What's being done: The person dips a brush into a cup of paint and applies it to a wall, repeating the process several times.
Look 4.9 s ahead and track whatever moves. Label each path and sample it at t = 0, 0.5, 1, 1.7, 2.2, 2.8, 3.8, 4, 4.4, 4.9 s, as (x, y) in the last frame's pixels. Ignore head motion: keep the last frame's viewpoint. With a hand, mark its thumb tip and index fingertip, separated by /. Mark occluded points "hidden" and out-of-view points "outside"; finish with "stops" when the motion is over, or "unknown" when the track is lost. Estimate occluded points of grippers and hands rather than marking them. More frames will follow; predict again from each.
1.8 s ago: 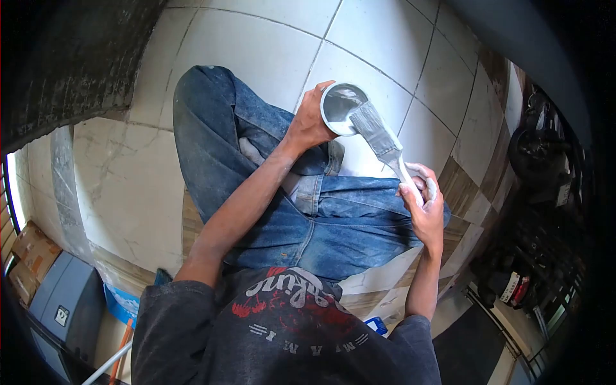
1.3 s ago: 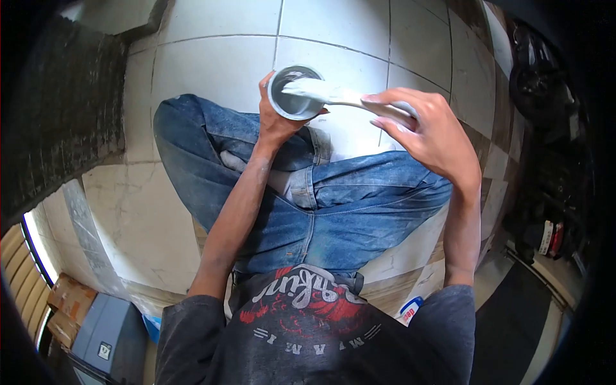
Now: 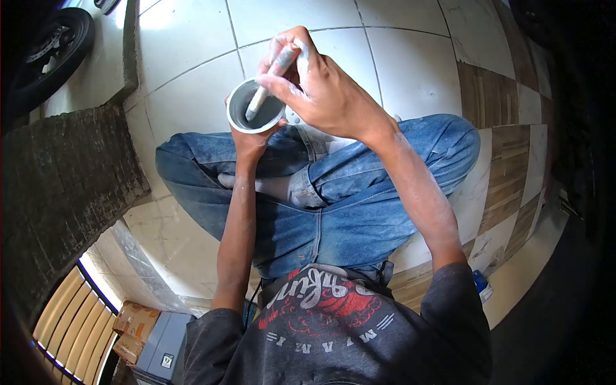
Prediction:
cup of grey paint: (255, 107) (265, 128) (260, 136) (262, 144) (247, 153) (245, 142) (258, 101) stops
paintbrush with red-tipped handle: (269, 82) (284, 126) (305, 145) (307, 127) (309, 124) (331, 115) hidden hidden hidden hidden
left hand: (289, 120)/(250, 90) (293, 143)/(244, 103) (285, 149)/(240, 116) (288, 144)/(238, 124) (274, 154)/(215, 141) (270, 144)/(211, 132) (283, 109)/(258, 90) (283, 110)/(256, 91) (282, 112)/(263, 95) (282, 111)/(252, 91)
right hand: (269, 84)/(279, 54) (294, 140)/(311, 109) (348, 163)/(375, 149) (365, 110)/(390, 94) (369, 92)/(360, 89) (391, 93)/(377, 89) unknown

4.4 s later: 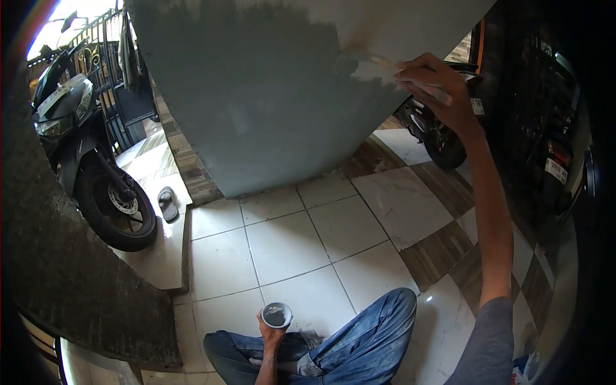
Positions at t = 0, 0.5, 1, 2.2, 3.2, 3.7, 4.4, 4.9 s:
paintbrush with red-tipped handle: (390, 69) (363, 99) (380, 86) (419, 69) (393, 56) (333, 127) (380, 47) (345, 124)
right hand: (407, 89)/(401, 76) (371, 133)/(365, 122) (400, 115)/(386, 104) (429, 103)/(417, 88) (408, 90)/(396, 74) (359, 151)/(346, 145) (386, 89)/(375, 70) (365, 141)/(352, 129)

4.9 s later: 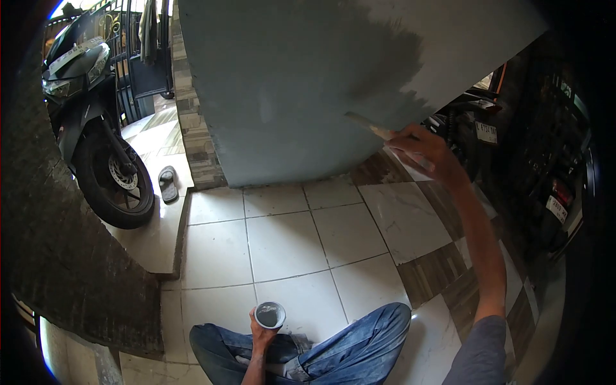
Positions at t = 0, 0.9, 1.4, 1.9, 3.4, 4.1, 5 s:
cup of grey paint: (269, 316) (271, 315) (297, 316) (316, 326) (340, 279) (396, 308) (375, 321)
paintbrush with red-tipped handle: (383, 133) (388, 153) (358, 296) (350, 320) (359, 262) (422, 294) (406, 298)
left hand: (283, 321)/(266, 307) (282, 320)/(272, 308) (307, 323)/(287, 305) (327, 336)/(308, 310) (358, 287)/(320, 259) (403, 315)/(385, 294) (383, 325)/(361, 309)
right hand: (400, 153)/(390, 139) (396, 179)/(391, 168) (385, 291)/(377, 294) (368, 334)/(365, 325) (381, 253)/(386, 242) (450, 281)/(451, 270) (437, 263)/(432, 262)

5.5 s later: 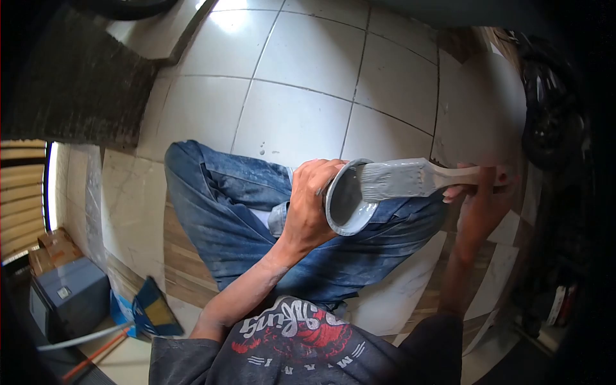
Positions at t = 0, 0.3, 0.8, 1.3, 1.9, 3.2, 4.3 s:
cup of grey paint: (350, 197) (345, 181) (327, 144) (321, 139) (311, 150) (313, 160) (313, 156)
paintbrush with red-tipped handle: (430, 177) (438, 155) (399, 171) hidden hidden hidden hidden
left hand: (355, 201)/(340, 166) (357, 192)/(330, 151) (348, 165)/(317, 119) (337, 156)/(310, 120) (330, 165)/(302, 131) (333, 176)/(308, 141) (330, 174)/(307, 138)
right hand: (481, 152)/(476, 161) (490, 135)/(482, 147) (446, 199)/(440, 191) unknown

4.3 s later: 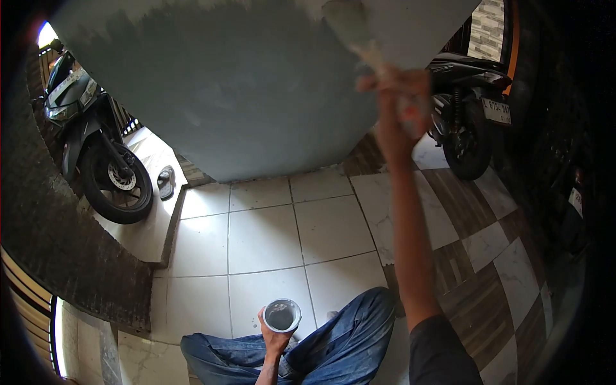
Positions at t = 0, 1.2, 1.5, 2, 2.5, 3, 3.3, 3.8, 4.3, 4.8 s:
cup of grey paint: (281, 316) (274, 319) (275, 317) (272, 320) (266, 315) (259, 318) (259, 317) (278, 324) (275, 324) (272, 326)
paintbrush with red-tipped handle: (373, 60) (320, 122) (389, 22) (297, 145) (288, 136) (281, 302) (285, 309) (282, 321) stops
left hand: (297, 322)/(272, 307) (293, 324)/(265, 309) (292, 322)/(268, 308) (289, 325)/(262, 311) (284, 320)/(256, 305) (278, 323)/(244, 303) (280, 324)/(249, 304) (295, 333)/(263, 310) (293, 332)/(256, 309) (291, 335)/(257, 314)
right hand: (382, 84)/(388, 79) (326, 123)/(330, 122) (390, 34)/(385, 30) (290, 154)/(295, 149) (311, 161)/(303, 138) (308, 304)/(309, 299) (308, 315)/(309, 309) (293, 326)/(296, 316) (291, 330)/(294, 315) (285, 331)/(288, 317)

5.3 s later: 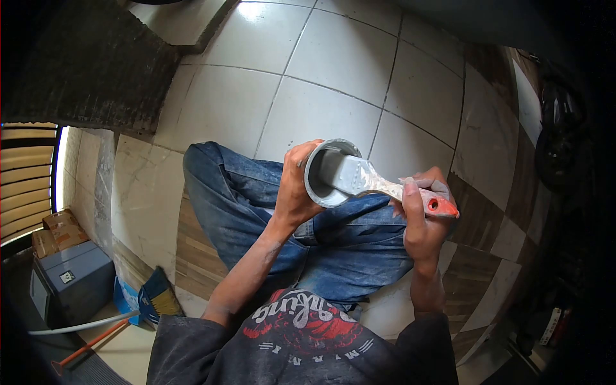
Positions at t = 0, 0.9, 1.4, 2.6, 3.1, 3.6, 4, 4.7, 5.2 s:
cup of grey paint: (332, 173) (324, 168) (332, 172) (347, 155) (348, 158) (327, 164) (326, 167) (318, 169) (305, 169)
paintbrush with red-tipped handle: (373, 183) (358, 205) (373, 208) hidden hidden hidden hidden hidden hidden
left hand: (346, 194)/(318, 144) (338, 189)/(312, 144) (344, 192)/(319, 147) (363, 171)/(339, 130) (364, 174)/(339, 135) (339, 179)/(321, 145) (340, 184)/(325, 150) (331, 183)/(312, 149) (320, 181)/(297, 147)
right hand: (410, 185)/(407, 191) (391, 253)/(378, 245) (399, 240)/(415, 227) unknown

